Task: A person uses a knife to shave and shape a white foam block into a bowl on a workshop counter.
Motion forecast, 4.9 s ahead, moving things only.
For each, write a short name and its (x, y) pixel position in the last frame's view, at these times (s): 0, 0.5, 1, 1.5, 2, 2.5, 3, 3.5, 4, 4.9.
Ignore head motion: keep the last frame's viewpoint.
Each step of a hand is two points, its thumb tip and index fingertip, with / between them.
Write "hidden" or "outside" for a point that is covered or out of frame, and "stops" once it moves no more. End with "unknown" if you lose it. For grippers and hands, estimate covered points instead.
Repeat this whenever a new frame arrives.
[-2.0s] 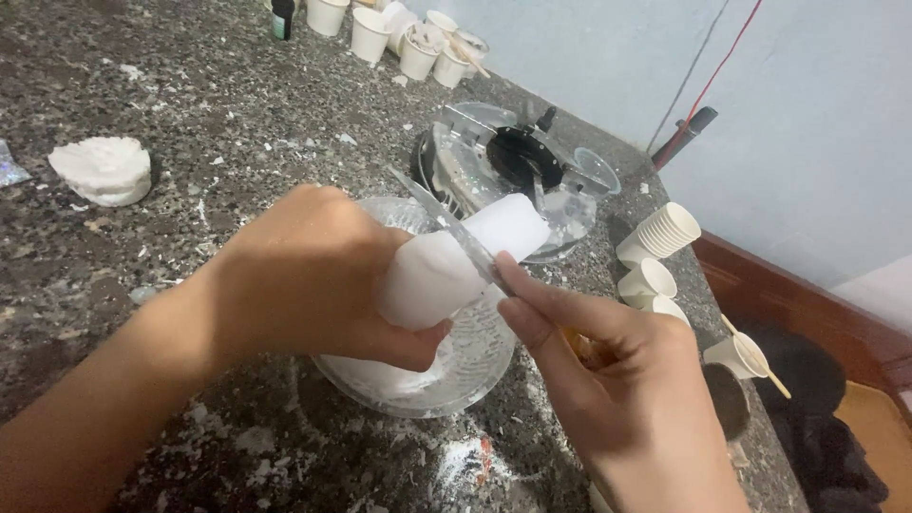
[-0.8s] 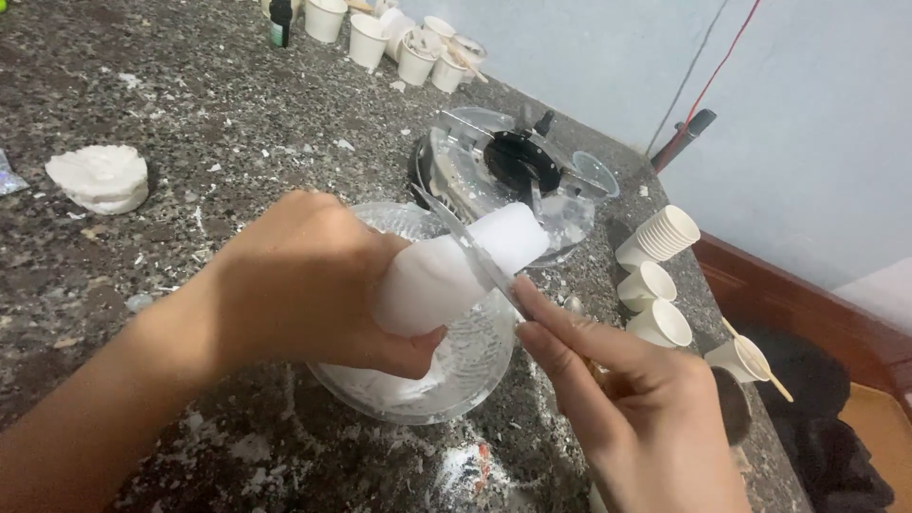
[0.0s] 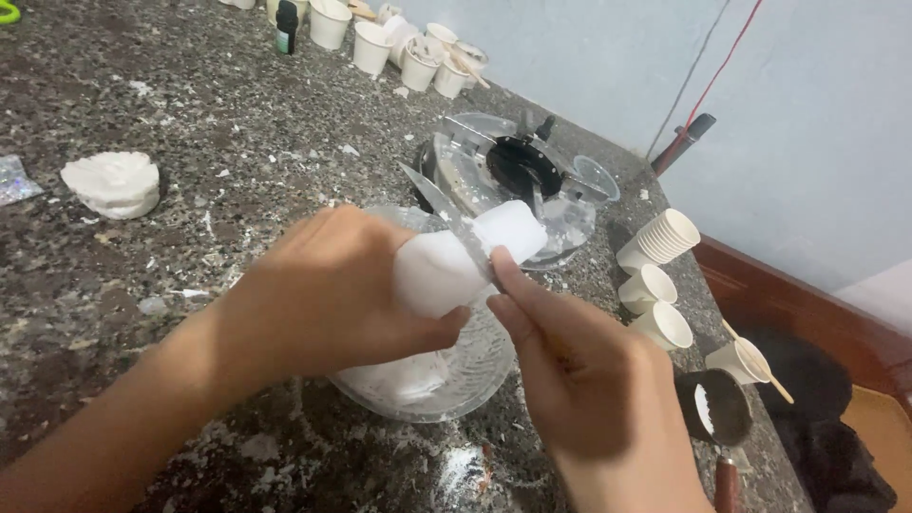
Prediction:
knife with yellow handle: (499, 282) (514, 301) (494, 279) (528, 310) (516, 286) (519, 294) (565, 288) (554, 284) (543, 274) (532, 258)
large white foam block: (456, 266) (450, 263) (451, 268) (453, 267) (448, 264) (441, 264) (453, 275) (450, 280) (451, 281) (454, 287)
left hand: (465, 325)/(429, 308) (452, 316)/(459, 281) (444, 322)/(423, 296) (439, 324)/(417, 284) (434, 327)/(398, 301) (432, 320)/(363, 302) (427, 335)/(400, 302) (427, 341)/(395, 316) (429, 345)/(407, 310) (427, 354)/(409, 317)
right hand: (499, 322)/(499, 261) (527, 364)/(518, 285) (504, 324)/(496, 254) (545, 370)/(530, 298) (521, 317)/(502, 266) (529, 347)/(514, 272) (584, 294)/(535, 346) (558, 280)/(555, 361) (545, 265)/(556, 351) (534, 249)/(552, 346)

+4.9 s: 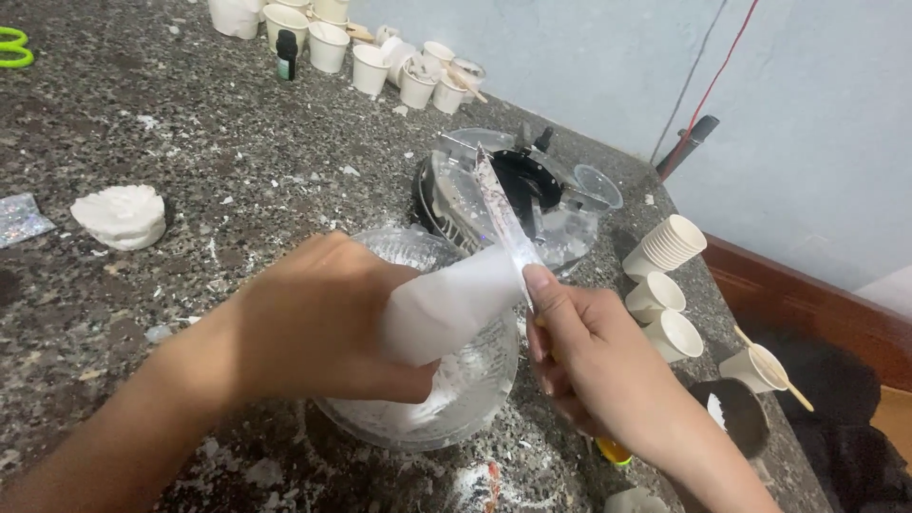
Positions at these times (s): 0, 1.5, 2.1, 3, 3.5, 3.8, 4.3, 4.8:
knife with yellow handle: (527, 275) (533, 296) (542, 316) (531, 309) (519, 293) (517, 282) (531, 296) (525, 281)
left hand: (425, 375)/(407, 338) (446, 368)/(418, 348) (446, 374)/(427, 347) (432, 369)/(422, 333) (429, 364)/(421, 336) (421, 372)/(410, 316) (435, 362)/(431, 321) (432, 365)/(441, 293)
right hand: (528, 266)/(550, 363) (536, 290)/(565, 390) (548, 316)/(568, 426) (535, 306)/(564, 408) (521, 284)/(554, 389) (517, 270)/(553, 376) (530, 270)/(574, 365) (528, 290)/(540, 385)

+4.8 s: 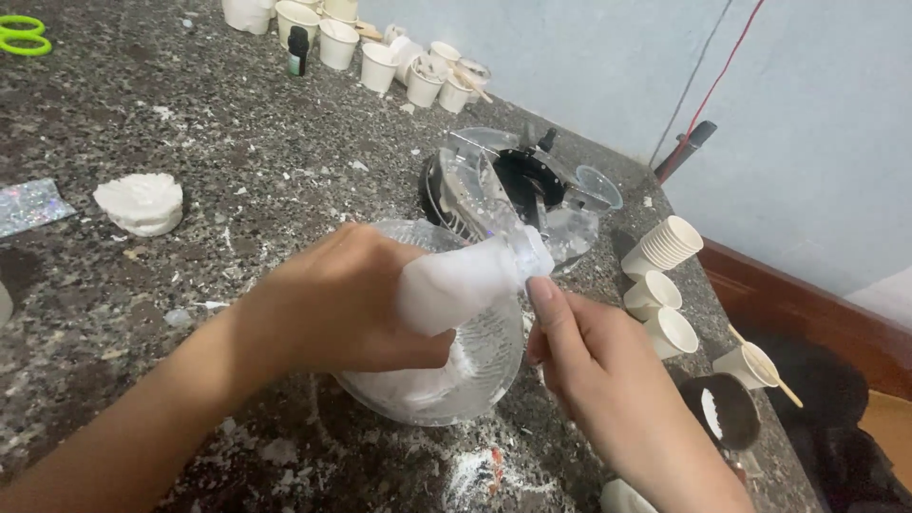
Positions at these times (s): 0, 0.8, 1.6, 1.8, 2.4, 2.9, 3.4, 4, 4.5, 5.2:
knife with yellow handle: (532, 272) (522, 337) (568, 267) (558, 260) (555, 277) (552, 277) (557, 294) (547, 295) (536, 302) (553, 300)
large white foam block: (463, 286) (427, 286) (425, 294) (435, 289) (434, 293) (428, 291) (419, 289) (414, 288) stops
left hand: (441, 351)/(449, 284) (416, 329)/(409, 291) (427, 317)/(390, 297) (440, 299)/(407, 280) (435, 310)/(401, 289) (427, 309)/(380, 304) (418, 310)/(390, 289) (414, 314)/(392, 276) (404, 308)/(390, 265) (402, 312)/(390, 262)
right hand: (535, 280)/(544, 372) (517, 356)/(554, 417) (579, 279)/(541, 270) (578, 279)/(536, 261) (558, 293)/(544, 284) (553, 296)/(539, 253) (543, 302)/(568, 355) (540, 303)/(551, 222) (525, 314)/(542, 222) (548, 307)/(547, 224)

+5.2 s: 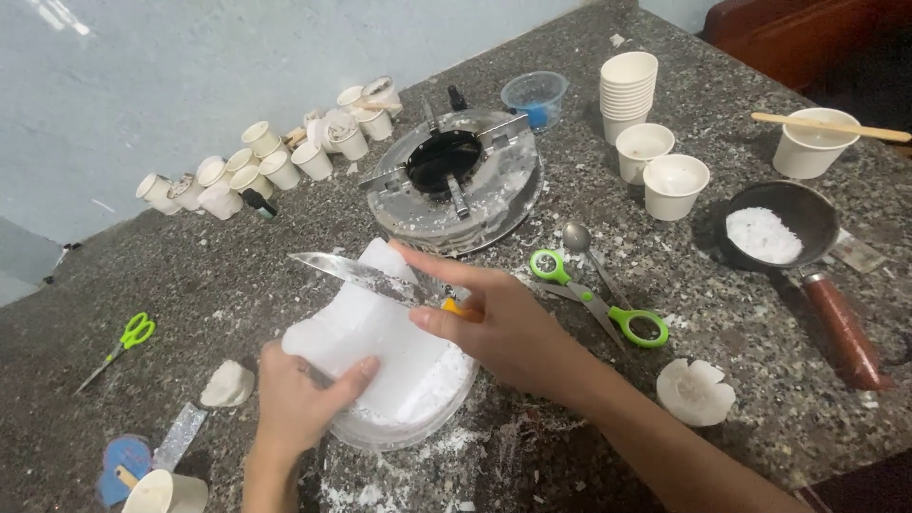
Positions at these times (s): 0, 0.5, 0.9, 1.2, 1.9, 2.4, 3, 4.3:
knife with yellow handle: (432, 299) (433, 295) (434, 291) (436, 291) (419, 321) (424, 311) (435, 291) (421, 312)
right hand: (418, 315)/(392, 244) (425, 317)/(399, 250) (424, 310)/(396, 251) (425, 309)/(393, 254) (404, 343)/(395, 243) (416, 333)/(388, 243) (425, 309)/(392, 249) (401, 332)/(392, 247)

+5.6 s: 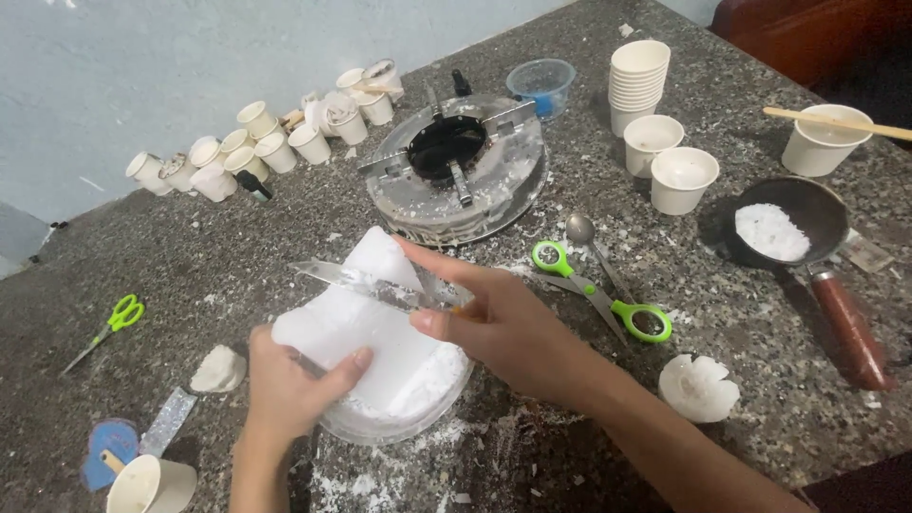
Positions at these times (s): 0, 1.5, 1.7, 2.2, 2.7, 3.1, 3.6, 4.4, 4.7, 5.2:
knife with yellow handle: (430, 302) (440, 282) (436, 288) (440, 285) (419, 306) (379, 343) (363, 337) (379, 310) (377, 281) (391, 280)
left hand: (367, 358)/(350, 320) (362, 355)/(344, 317) (362, 355)/(344, 316) (367, 357)/(351, 328) (366, 362)/(350, 327) (360, 352)/(346, 319) (359, 347)/(349, 336) (357, 354)/(320, 311) (364, 351)/(346, 325) (246, 356)/(326, 279)
right hand: (421, 317)/(396, 239) (433, 297)/(400, 245) (432, 305)/(395, 242) (427, 295)/(393, 231) (412, 317)/(381, 258) (383, 382)/(300, 290) (358, 333)/(315, 308) (374, 311)/(336, 276) (377, 285)/(376, 253) (376, 303)/(382, 260)

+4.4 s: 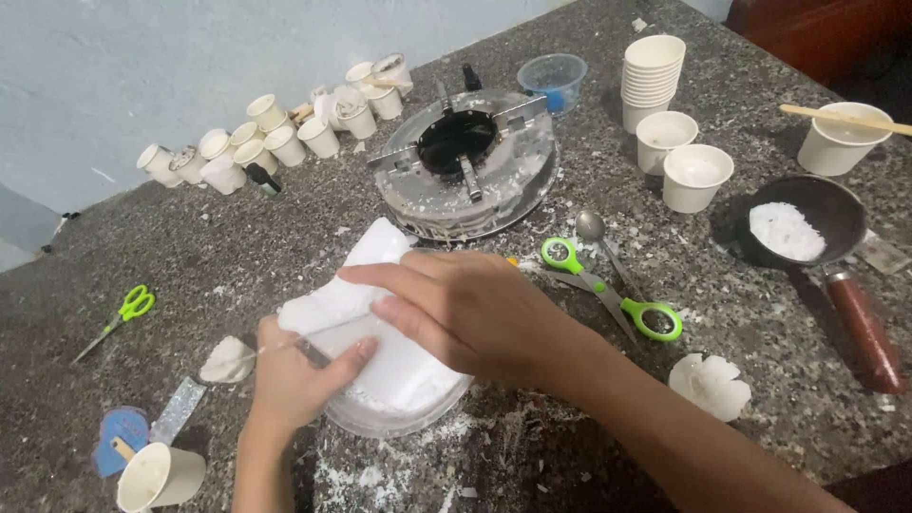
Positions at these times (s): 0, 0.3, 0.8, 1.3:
knife with yellow handle: (389, 306) (387, 277) (401, 276) (369, 322)
left hand: (365, 349)/(328, 307) (372, 346)/(355, 320) (257, 350)/(335, 274) (317, 317)/(320, 299)
right hand: (384, 307)/(346, 272) (388, 281)/(386, 249) (386, 299)/(392, 256) (359, 357)/(378, 336)

